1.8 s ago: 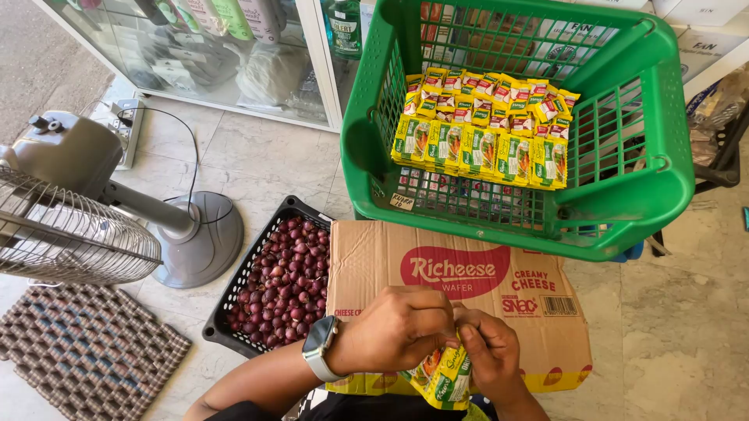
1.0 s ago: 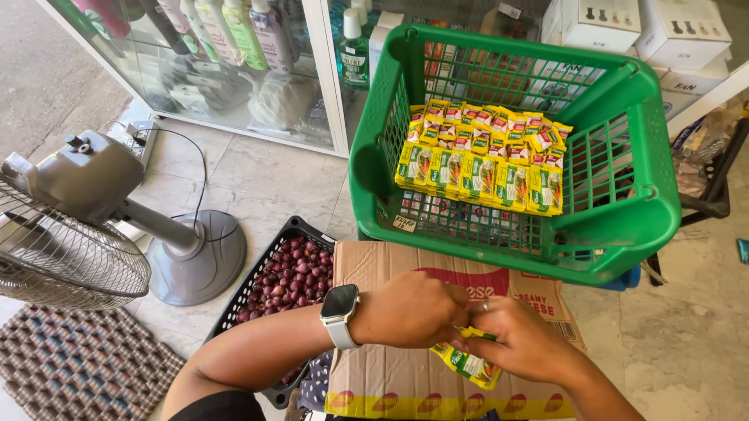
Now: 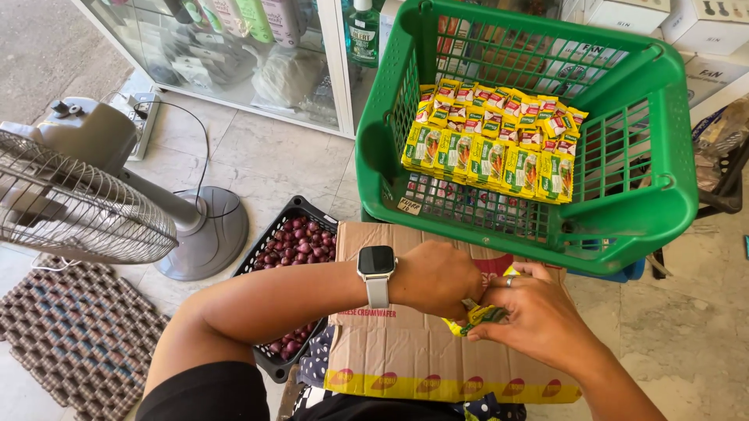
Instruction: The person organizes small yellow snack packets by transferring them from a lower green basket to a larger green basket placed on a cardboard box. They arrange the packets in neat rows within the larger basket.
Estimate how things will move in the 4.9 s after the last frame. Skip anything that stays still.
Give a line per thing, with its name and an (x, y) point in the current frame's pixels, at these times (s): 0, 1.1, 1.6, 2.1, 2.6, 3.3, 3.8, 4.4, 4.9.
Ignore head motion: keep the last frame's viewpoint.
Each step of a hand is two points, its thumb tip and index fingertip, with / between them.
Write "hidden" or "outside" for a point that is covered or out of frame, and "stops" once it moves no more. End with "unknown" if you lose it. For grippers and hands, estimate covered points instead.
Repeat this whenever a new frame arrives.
yellow-green Knorr sachet: (461, 320) (459, 315) (413, 269) (454, 266) (531, 152) (560, 176) (560, 173) (562, 184) (560, 171)
yellow-green Knorr sachet: hidden hidden (448, 324) (428, 318) stops
yellow-green Knorr sachet: (486, 317) (497, 349) (474, 346) (459, 338) stops
left hand: (460, 326)/(461, 305) (445, 330)/(458, 302) (405, 278)/(423, 253) (453, 275)/(456, 229) (523, 160)/(526, 143) (517, 167)/(519, 160) (528, 184)/(530, 174) (556, 186)/(570, 162) (441, 299)/(427, 273)
right hand: (472, 338)/(478, 309) (482, 339)/(476, 322) (449, 336)/(451, 310) (463, 299)/(469, 289) (575, 186)/(587, 165) (547, 211)/(547, 181) (542, 208)/(543, 181) (592, 185)/(599, 167) (457, 320)/(467, 300)

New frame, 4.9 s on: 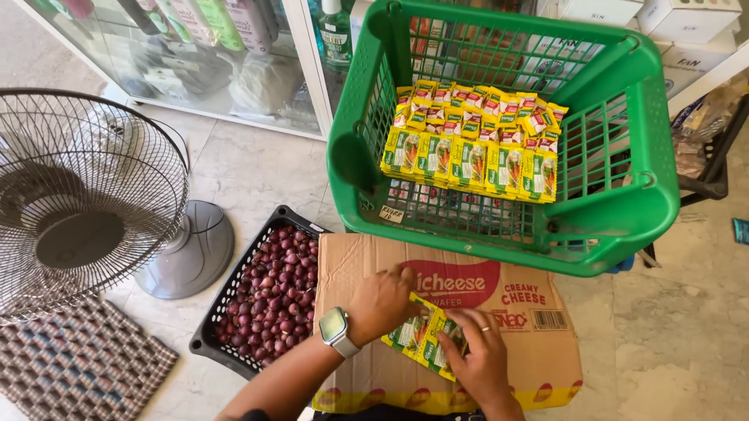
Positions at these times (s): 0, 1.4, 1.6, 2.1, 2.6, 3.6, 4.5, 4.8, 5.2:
yellow-green Knorr sachet: (411, 326) (407, 387) (411, 390) (434, 343) (439, 334) (450, 332) (452, 324) (441, 310) (427, 301)
yellow-green Knorr sachet: (445, 347) (453, 398) (457, 401) (468, 332) (470, 333) (475, 322) (479, 310) (491, 304) (477, 302)
left hand: (424, 312)/(410, 286) (434, 364)/(423, 355) (438, 365)/(427, 354) (438, 355)/(430, 330) (435, 343)/(427, 321) (440, 332)/(424, 327) (437, 328)/(434, 322) (430, 319)/(432, 279) (440, 320)/(444, 298)
right hand: (441, 333)/(450, 311) (448, 355)/(451, 364) (453, 353)/(454, 363) (461, 338)/(462, 310) (454, 328)/(450, 326) (461, 313)/(459, 313) (462, 311)/(465, 305) (475, 305)/(481, 294) (461, 314)/(469, 297)

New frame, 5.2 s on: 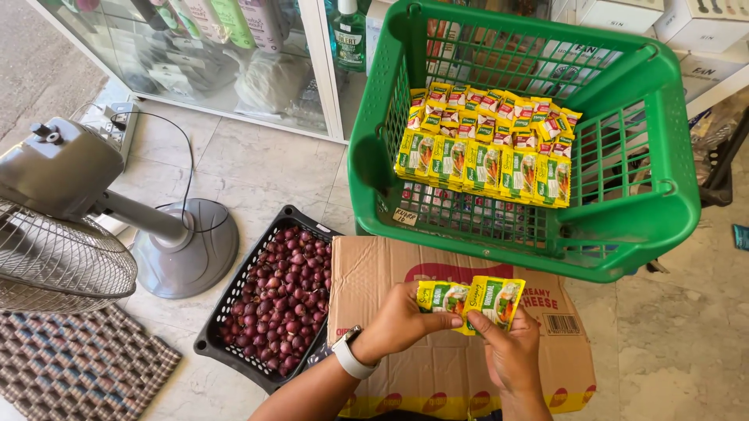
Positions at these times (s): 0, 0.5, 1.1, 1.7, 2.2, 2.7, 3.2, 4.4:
yellow-green Knorr sachet: (442, 302) (447, 310) (439, 305) outside (534, 255) (490, 167) (484, 173) (484, 169)
yellow-green Knorr sachet: (493, 303) (498, 304) (492, 308) (589, 319) (570, 281) (552, 199) (548, 201) (542, 196)
left hand: (460, 322)/(462, 300) (465, 327)/(458, 312) (459, 333)/(462, 310) outside/(482, 419) (522, 266)/(514, 229) (491, 165)/(497, 140) (471, 174)/(485, 152) (534, 201)/(526, 179)
right hand: (476, 315)/(485, 298) (483, 315)/(491, 298) (471, 326)/(481, 301) (550, 323)/(563, 315) (562, 279)/(567, 254) (559, 192)/(553, 186) (554, 194)/(548, 187) (551, 191)/(543, 181)

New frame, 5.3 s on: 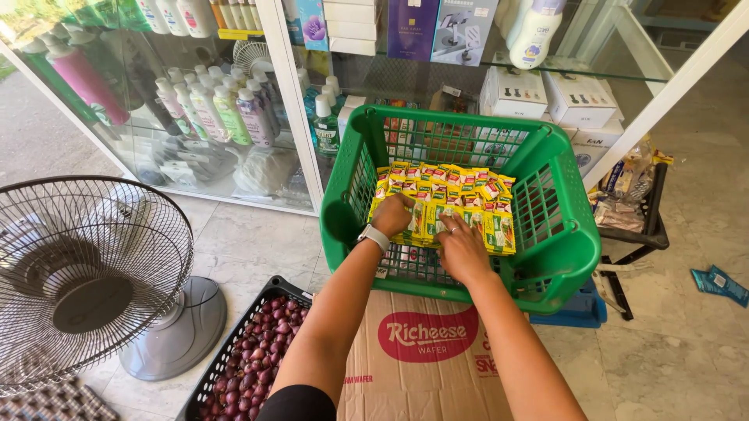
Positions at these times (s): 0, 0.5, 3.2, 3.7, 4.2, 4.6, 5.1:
right hand: (443, 254)/(438, 243) (441, 253)/(437, 246) outside outside outside outside outside

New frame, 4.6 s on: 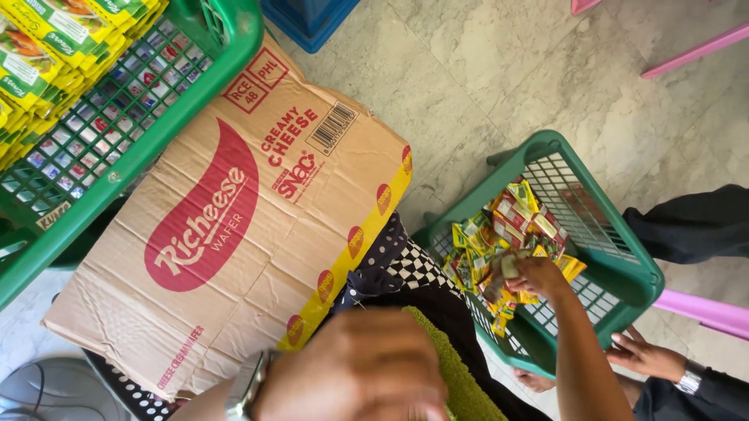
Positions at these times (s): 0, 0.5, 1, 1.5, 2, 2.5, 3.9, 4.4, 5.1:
yellow two-sachet seasoning strip: hidden hidden hidden (433, 221) (391, 133) (64, 93) (118, 44) (129, 41) (89, 42)
dark green plastic basket: (537, 257) (521, 213) (465, 182) (398, 194) stops
left hand: (437, 419)/(415, 398) (401, 330)/(393, 318) (350, 320)/(343, 311) (323, 316)/(315, 306) (275, 245)/(234, 199) (55, 146)/(6, 93) (101, 76)/(80, 42) (136, 83)/(85, 37) (366, 228)/(385, 219)
right hand: (517, 260)/(511, 269) (455, 282)/(452, 265) (420, 199)/(466, 193) (424, 176)/(433, 169) (427, 149)/(438, 130) (126, 88)/(105, 48) (145, 40)/(116, 9) (163, 57)/(131, 8) (440, 174)/(439, 167)

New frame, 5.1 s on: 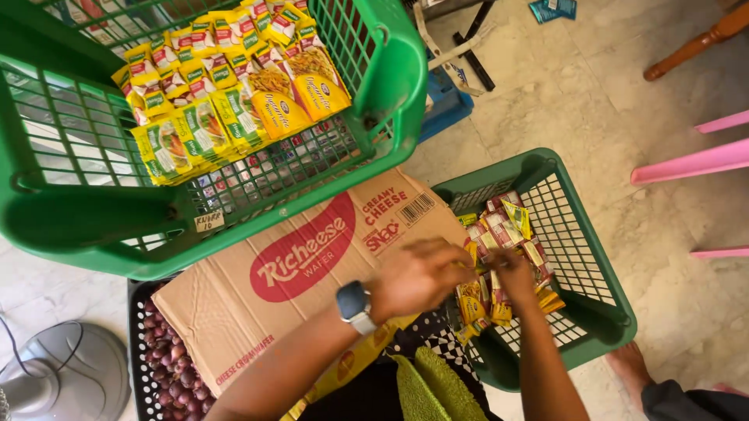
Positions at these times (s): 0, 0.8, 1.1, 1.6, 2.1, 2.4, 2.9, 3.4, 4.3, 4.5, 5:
yellow three-sachet seasoning strip: hidden hidden (504, 289) (510, 259) (406, 243) (255, 160) (215, 133) (211, 146) (204, 149) (176, 143) (199, 137)
left hand: (452, 281)/(473, 278) (456, 294)/(464, 291) (458, 291)/(467, 289) (454, 262)/(447, 221) (334, 260)/(339, 231) (185, 182)/(136, 140) (143, 120)/(142, 111) (169, 141)/(161, 134) (237, 162)/(213, 125) (223, 152)/(184, 105) (484, 286)/(498, 280)
right hand: (492, 257)/(491, 252) (483, 265)/(508, 257) (504, 261)/(512, 257) (537, 252)/(536, 247) (485, 218)/(485, 204) (321, 184)/(340, 109) (269, 120)/(263, 99) (254, 148)/(241, 114) (240, 179)/(216, 123) (375, 205)/(359, 159) (513, 257)/(512, 250)

